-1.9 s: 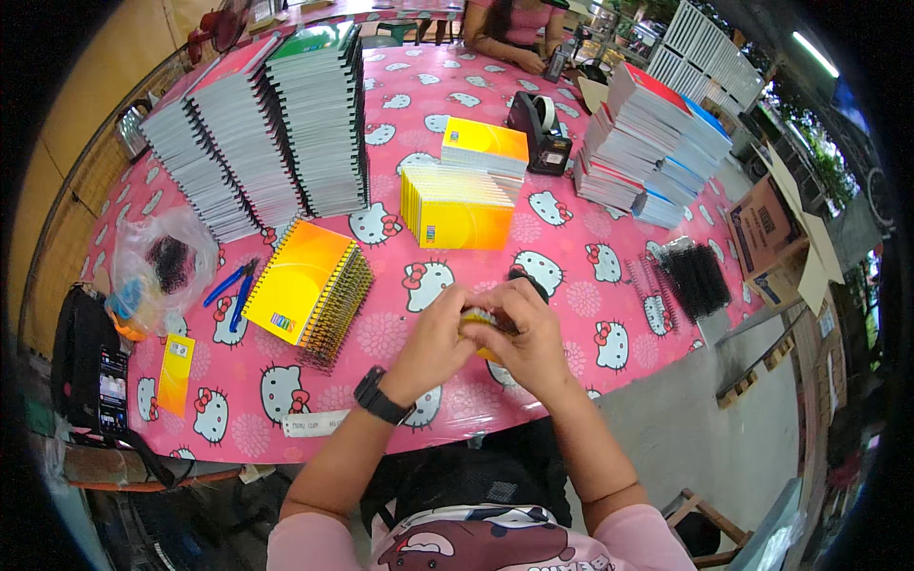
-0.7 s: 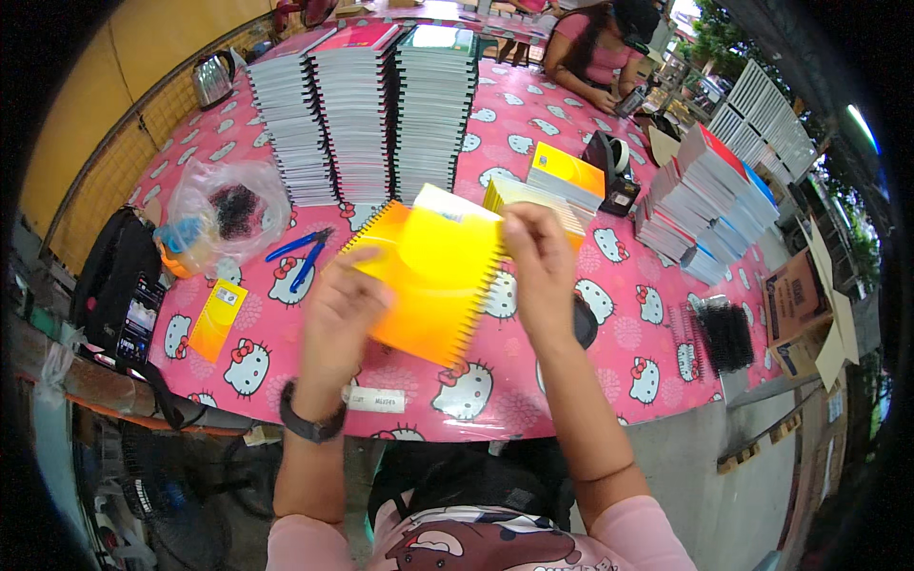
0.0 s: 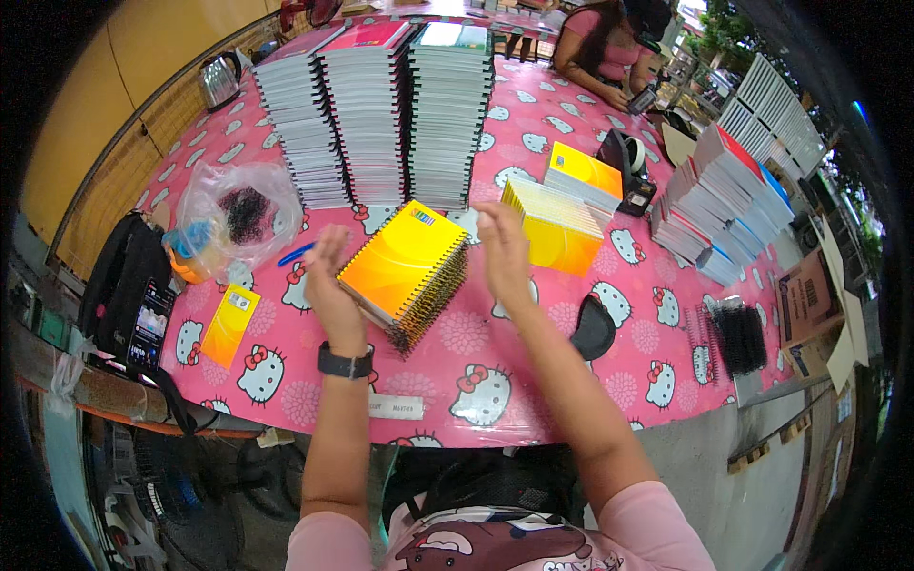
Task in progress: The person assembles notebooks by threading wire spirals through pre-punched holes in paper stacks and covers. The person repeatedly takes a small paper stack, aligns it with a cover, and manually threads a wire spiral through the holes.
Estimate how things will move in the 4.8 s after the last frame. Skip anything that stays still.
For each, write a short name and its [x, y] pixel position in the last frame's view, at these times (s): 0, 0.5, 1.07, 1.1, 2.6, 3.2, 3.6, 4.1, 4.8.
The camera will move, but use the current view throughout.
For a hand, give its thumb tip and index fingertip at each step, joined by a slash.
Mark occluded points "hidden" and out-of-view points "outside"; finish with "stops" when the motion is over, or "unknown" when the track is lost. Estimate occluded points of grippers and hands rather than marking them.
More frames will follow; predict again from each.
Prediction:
yellow notebook: [557, 247] [534, 231] [540, 368] [545, 369] [536, 368] [551, 370] [542, 374] [550, 366] [542, 369]
black curved pad: [594, 327] [594, 327] [594, 327] [594, 327] [594, 327] [592, 339] [606, 377] [599, 375] [560, 345]
black wire spiral: hidden hidden hidden hidden [629, 395] [622, 414] [618, 413] [635, 405] [597, 382]
left hand: [309, 249]/[341, 230] [495, 332]/[484, 280] [527, 373]/[555, 355] [533, 374]/[560, 359] [566, 400]/[569, 382] [559, 408]/[567, 385] [540, 391]/[542, 373] [531, 361]/[513, 304] [529, 368]/[511, 340]
right hand: [480, 219]/[476, 209] [557, 246]/[561, 233] [668, 328]/[667, 320] [693, 323]/[693, 316] [591, 387]/[585, 355] [577, 363]/[590, 326] [604, 389]/[594, 375] [618, 382]/[584, 370] [572, 352]/[555, 341]

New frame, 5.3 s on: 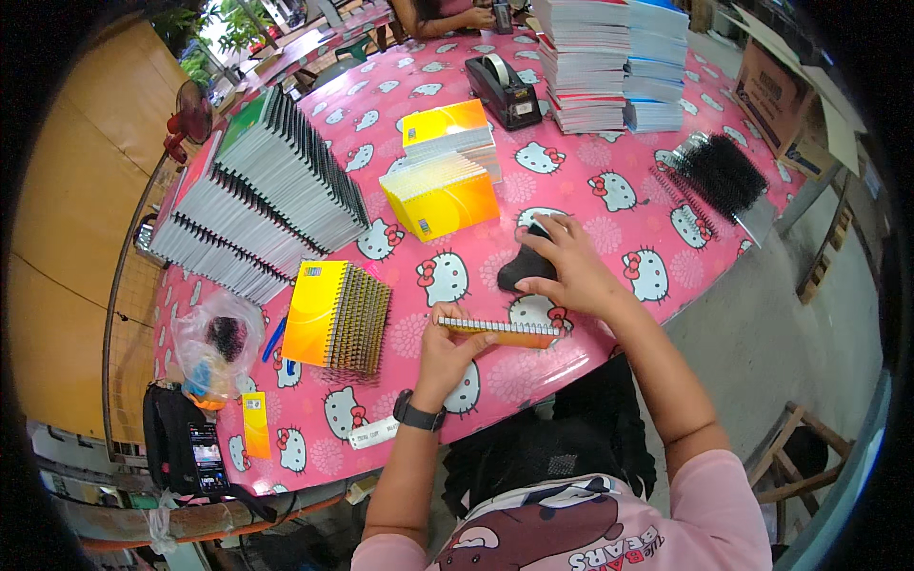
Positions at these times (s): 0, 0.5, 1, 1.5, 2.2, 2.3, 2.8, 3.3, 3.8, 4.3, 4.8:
yellow notebook: [497, 333] [473, 340] [465, 347] [451, 363] [307, 325] [307, 324] [309, 314] stops
yellow unbound notebook: [450, 206] [450, 206] [450, 206] [450, 206] [450, 206] [450, 206] [450, 206] [459, 207] [452, 322] [461, 297] [474, 291]
black wire spiral: [500, 325] [485, 323] [487, 337] [467, 337] [291, 311] [291, 311] [346, 318] [333, 315] stops
left hand: [493, 334]/[462, 321] [477, 336]/[456, 331] [475, 348]/[458, 341] [469, 349]/[448, 338] [301, 338]/[281, 330] [281, 337]/[276, 323] [281, 334]/[284, 320] [307, 347]/[270, 347] [433, 323]/[413, 303] [453, 304]/[432, 283] [470, 296]/[481, 278]
right hand: [522, 282]/[524, 234] [477, 336]/[466, 305] [464, 360]/[468, 329] [461, 353]/[457, 335] [337, 266]/[337, 250] [337, 264]/[337, 262] [338, 255]/[344, 254] [474, 180]/[465, 167] [475, 313]/[479, 297] [490, 267]/[493, 276] [636, 194]/[638, 186]

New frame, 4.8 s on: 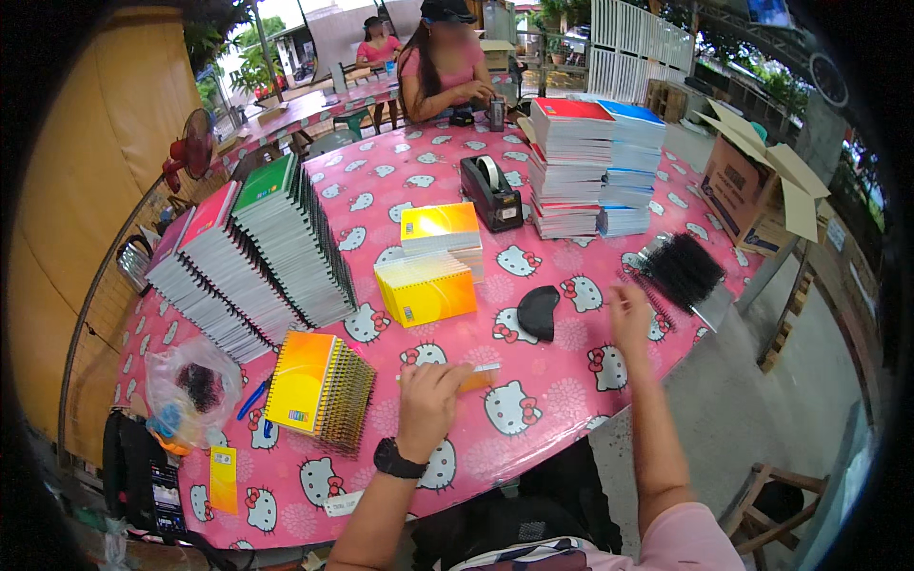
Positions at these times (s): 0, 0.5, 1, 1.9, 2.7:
yellow unbound notebook: [460, 378] [461, 386] [466, 389] [468, 391] [455, 398]
black wire spiral: hidden [647, 296] [578, 371] [531, 377] [516, 396]
left hand: [456, 382]/[468, 367] [456, 392]/[468, 379] [467, 393]/[472, 383] [469, 395]/[476, 381] [502, 410]/[496, 386]
right hand: [608, 295]/[610, 288] [646, 307]/[651, 301] [574, 342]/[563, 326] [527, 388]/[513, 374] [522, 401]/[505, 363]

